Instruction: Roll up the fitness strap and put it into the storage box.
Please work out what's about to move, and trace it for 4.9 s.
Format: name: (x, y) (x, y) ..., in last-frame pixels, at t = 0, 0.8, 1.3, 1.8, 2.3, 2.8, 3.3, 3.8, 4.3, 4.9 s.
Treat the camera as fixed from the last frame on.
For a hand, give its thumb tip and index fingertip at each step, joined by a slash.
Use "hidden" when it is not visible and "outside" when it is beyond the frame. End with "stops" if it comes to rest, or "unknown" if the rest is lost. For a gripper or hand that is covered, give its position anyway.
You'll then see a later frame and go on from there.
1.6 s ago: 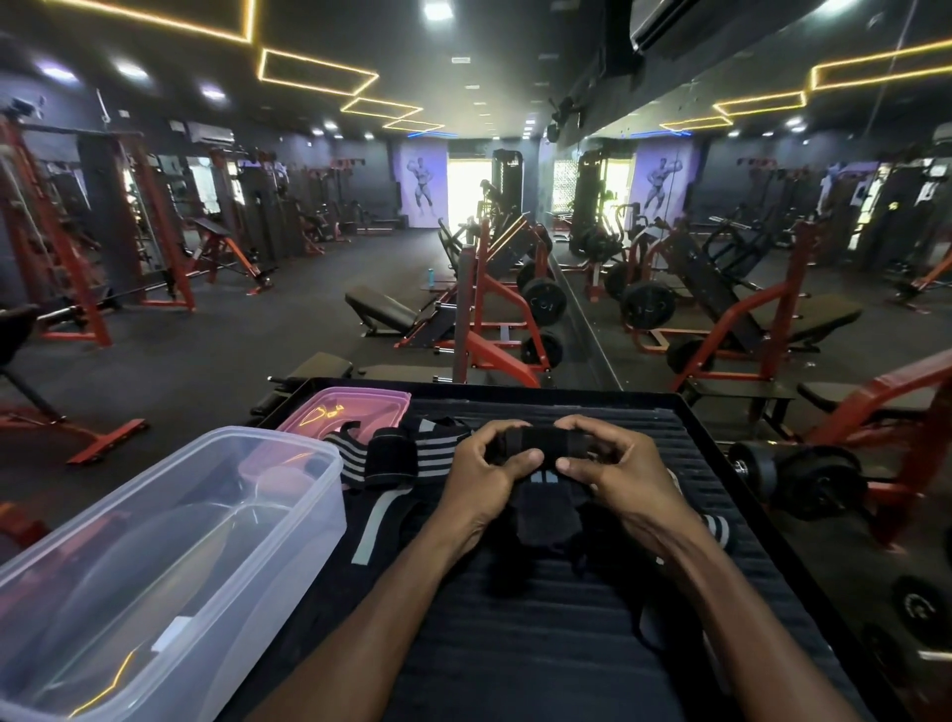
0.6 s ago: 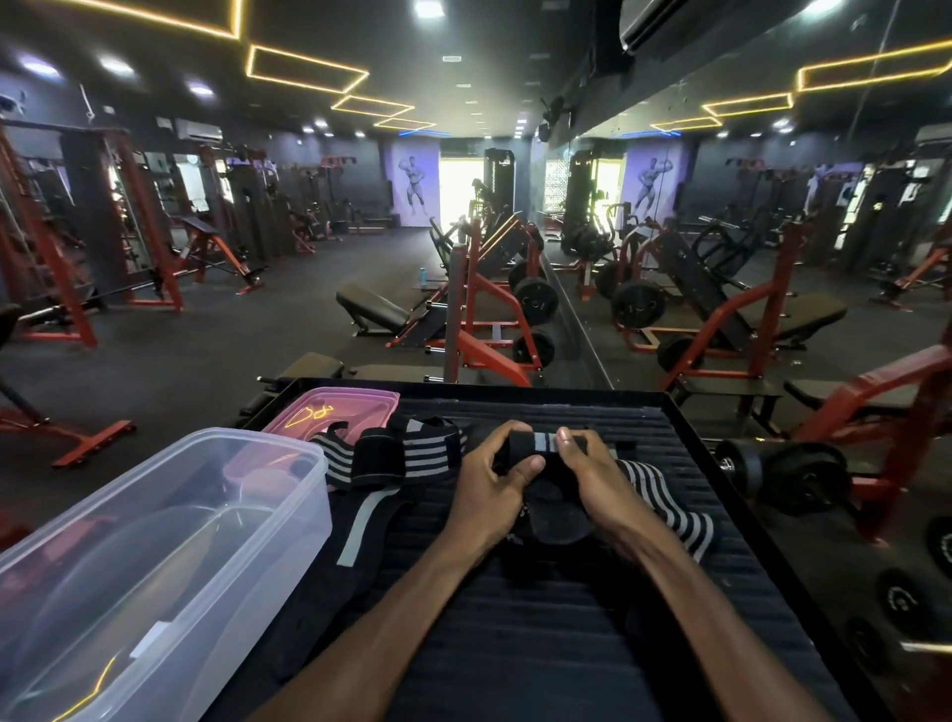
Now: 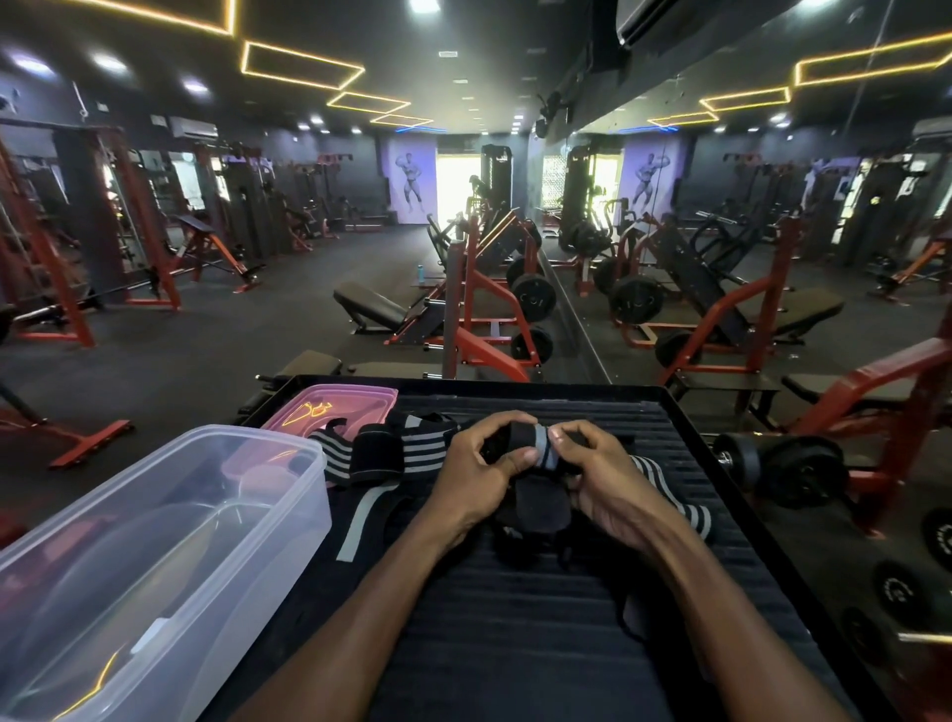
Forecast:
black wrist wrap with two grey stripes: (534, 448) (535, 443) (541, 454) (525, 456) (469, 449) (270, 409) (162, 476) (141, 489) (128, 498) (82, 511)
left hand: (534, 454)/(537, 424) (534, 457)/(529, 421) (516, 466)/(529, 425) (510, 457)/(512, 416) (446, 407)/(445, 409) (239, 428)/(250, 418) (155, 454)/(190, 439) (144, 449)/(173, 433) (140, 456)/(143, 471) (230, 392)/(236, 399)
right hand: (547, 432)/(543, 436) (535, 443)/(540, 423) (519, 476)/(528, 455) (508, 478)/(520, 447) (450, 473)/(476, 441) (280, 429)/(322, 379) (201, 486)/(225, 438) (190, 484)/(206, 459) (175, 485)/(196, 464) (257, 409)/(259, 414)

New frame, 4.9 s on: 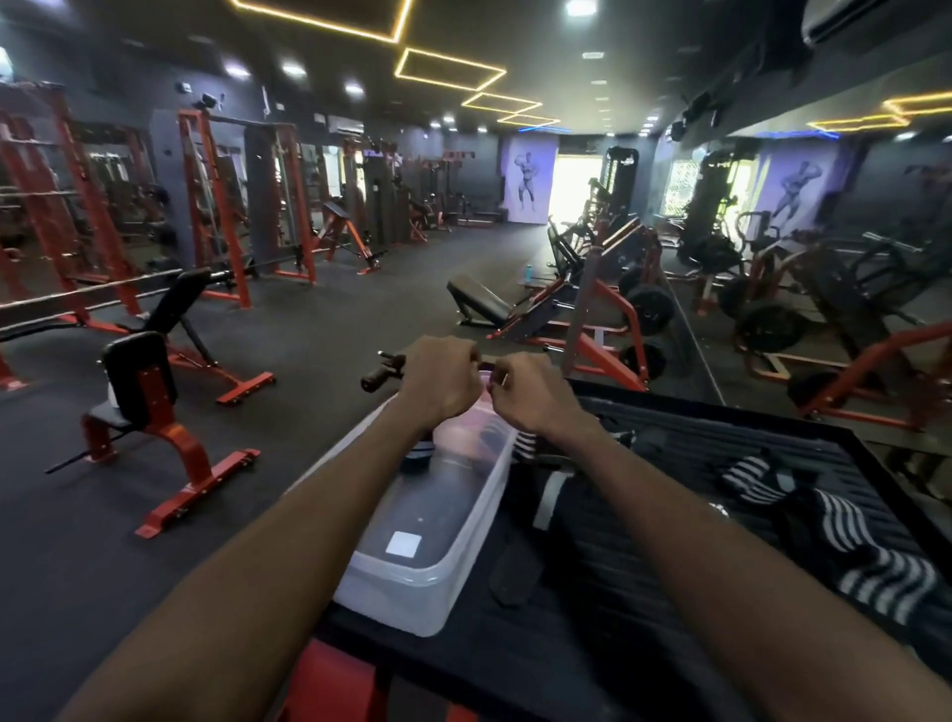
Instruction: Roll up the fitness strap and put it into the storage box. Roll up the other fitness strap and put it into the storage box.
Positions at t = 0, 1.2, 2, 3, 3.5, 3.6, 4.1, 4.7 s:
black wrist wrap with two grey stripes: (717, 511) (611, 428) (453, 436) (452, 455) (462, 446) stops
black wrist wrap with four grey stripes: (533, 448) (533, 448) (533, 448) (533, 448) (533, 448) (533, 448) (586, 444) (610, 426)
left hand: (473, 367)/(471, 373) (600, 460)/(610, 400) (399, 402)/(395, 403) (414, 426)/(413, 402) (527, 396)/(515, 379) (553, 401)/(542, 383) (594, 460)/(589, 429) (616, 403)/(614, 393)
right hand: (497, 385)/(492, 389) (615, 412)/(624, 418) (449, 421)/(450, 408) (457, 436)/(466, 429) (543, 403)/(547, 414) (574, 417)/(577, 431) (659, 490)/(656, 502) (664, 476)/(659, 480)

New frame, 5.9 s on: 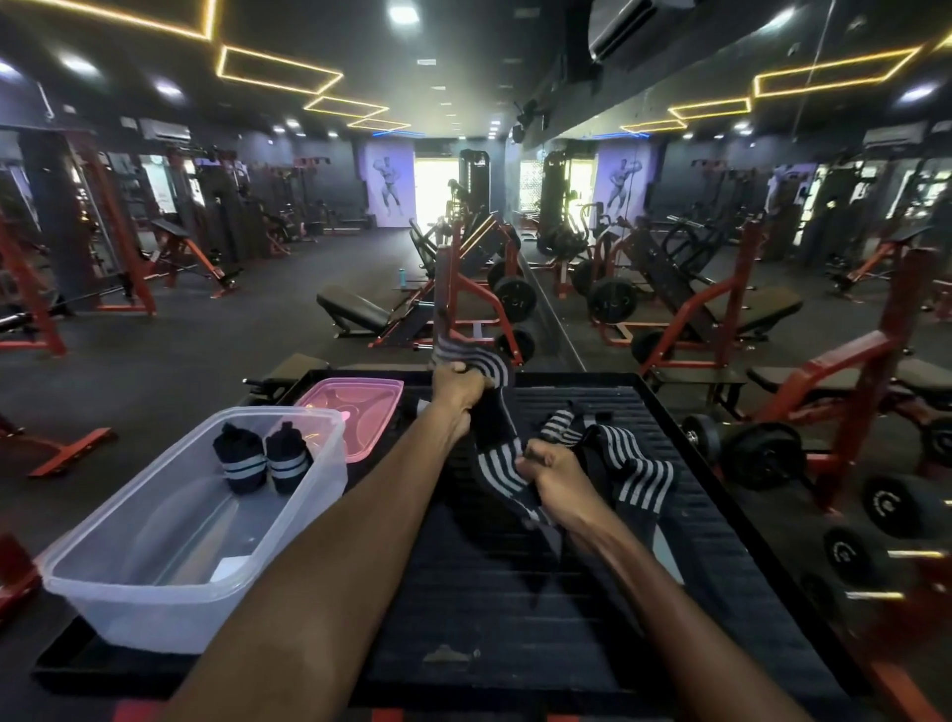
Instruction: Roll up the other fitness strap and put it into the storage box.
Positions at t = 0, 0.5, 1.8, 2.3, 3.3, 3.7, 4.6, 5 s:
black wrist wrap with four grey stripes: (625, 459) (625, 459) (560, 537) (539, 546) (528, 549) (529, 550) (530, 539) (531, 535)
black wrist wrap with four grey stripes: (492, 424) (488, 511) (486, 523) stops
left hand: (489, 389)/(484, 378) (477, 447)/(487, 440) (505, 424)/(518, 446) (527, 462)/(547, 443) (530, 421)/(531, 432) (516, 422)/(522, 422) (516, 424)/(521, 414) (521, 421)/(527, 415)
right hand: (516, 470)/(502, 472) (557, 465)/(542, 476) (558, 521)/(536, 501) (563, 435)/(558, 437) (533, 420)/(532, 428) (538, 418)/(533, 421) (543, 414)/(541, 418) (539, 420)/(541, 418)

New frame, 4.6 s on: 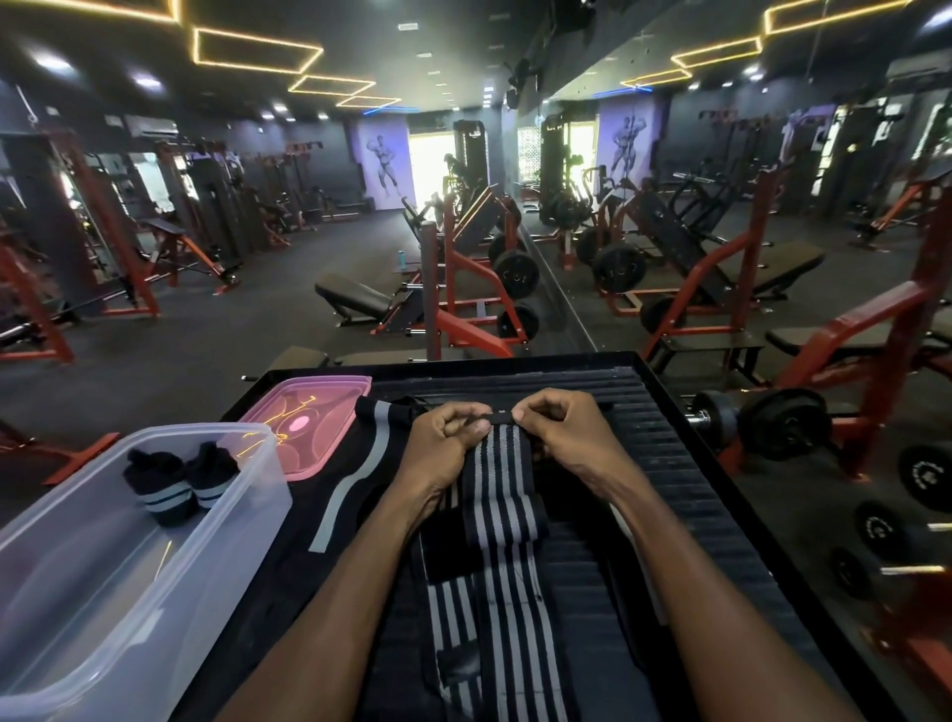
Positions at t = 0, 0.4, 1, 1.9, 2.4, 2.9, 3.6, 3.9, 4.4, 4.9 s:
black wrist wrap with four grey stripes: (512, 558) (510, 553) (509, 556) (515, 553) (516, 550) (515, 545) (531, 536) (530, 532) (525, 526) (523, 523)

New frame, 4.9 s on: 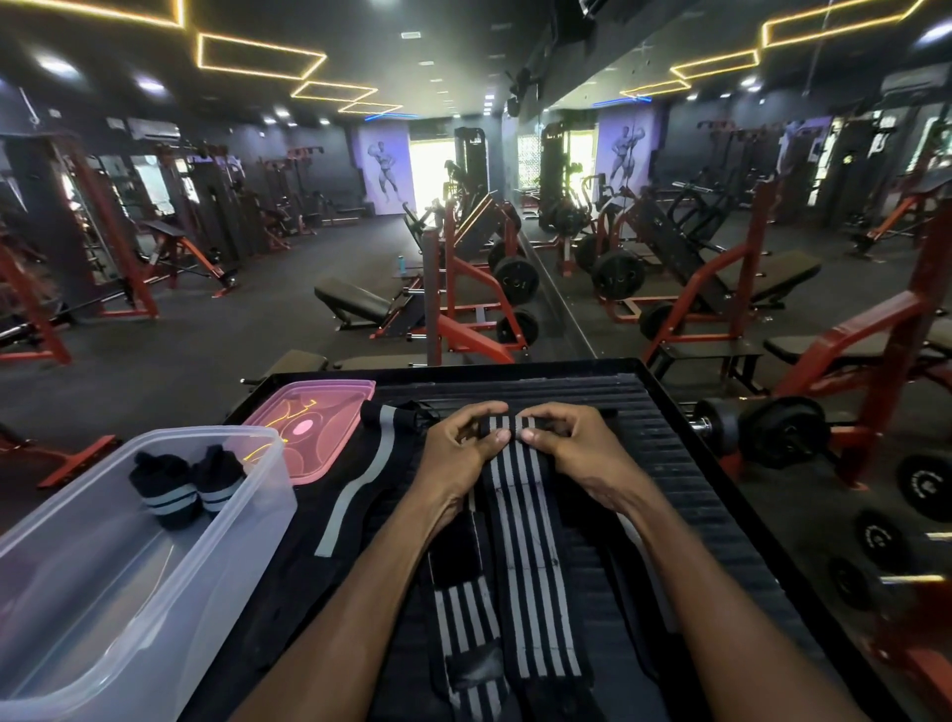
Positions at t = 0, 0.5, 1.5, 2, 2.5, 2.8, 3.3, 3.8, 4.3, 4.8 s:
black wrist wrap with four grey stripes: (530, 529) (530, 524) (507, 509) (506, 505) (518, 491) (520, 483) (517, 465) (511, 464) (495, 441) (501, 432)
left hand: (510, 434)/(510, 408) (502, 436)/(511, 410) (487, 418)/(508, 423) (497, 429)/(509, 413) (501, 433)/(502, 410) (508, 426)/(512, 419) (512, 422)/(515, 422) (498, 425)/(501, 424) (492, 428)/(497, 421) (491, 436)/(495, 412)
right hand: (519, 435)/(513, 419) (529, 420)/(519, 418) (531, 426)/(512, 417) (529, 414)/(513, 424) (529, 430)/(523, 415) (531, 435)/(523, 412) (525, 434)/(521, 406) (512, 433)/(509, 413) stops

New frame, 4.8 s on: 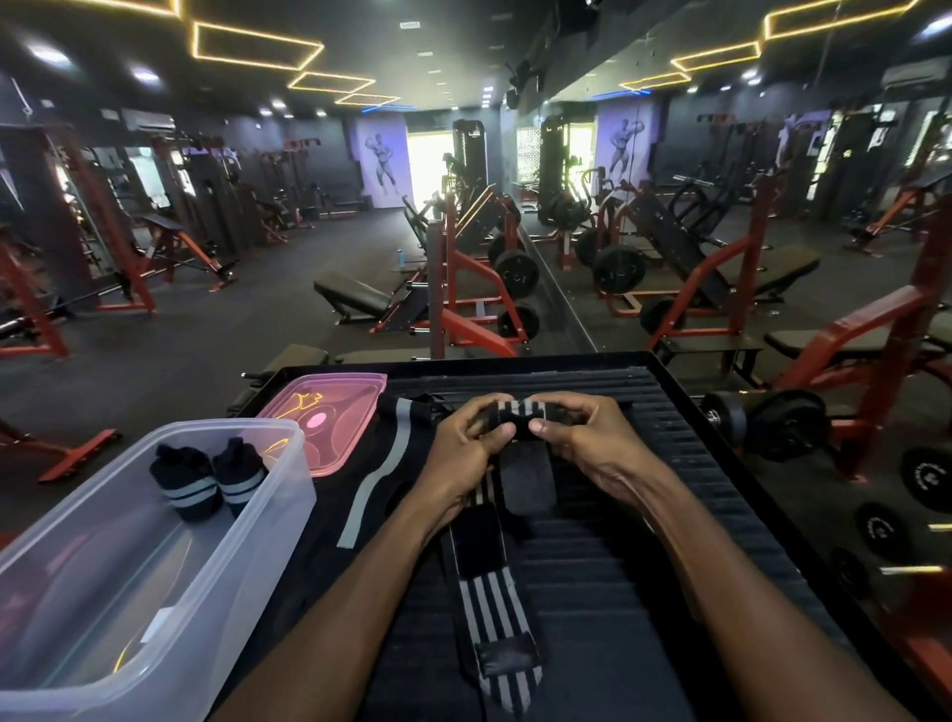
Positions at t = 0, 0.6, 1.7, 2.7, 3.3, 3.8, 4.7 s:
black wrist wrap with four grey stripes: (522, 424) (522, 423) (529, 423) (540, 444) (538, 442) hidden hidden
left hand: (511, 428)/(516, 404) (514, 426)/(513, 408) (517, 433)/(514, 404) (480, 461)/(462, 439) (458, 439)/(470, 411) (458, 423)/(477, 401) (492, 402)/(521, 411)
right hand: (527, 429)/(523, 405) (528, 433)/(527, 408) (529, 429)/(528, 410) (531, 456)/(549, 409) (528, 435)/(545, 409) (514, 418)/(512, 396) (504, 434)/(483, 416)

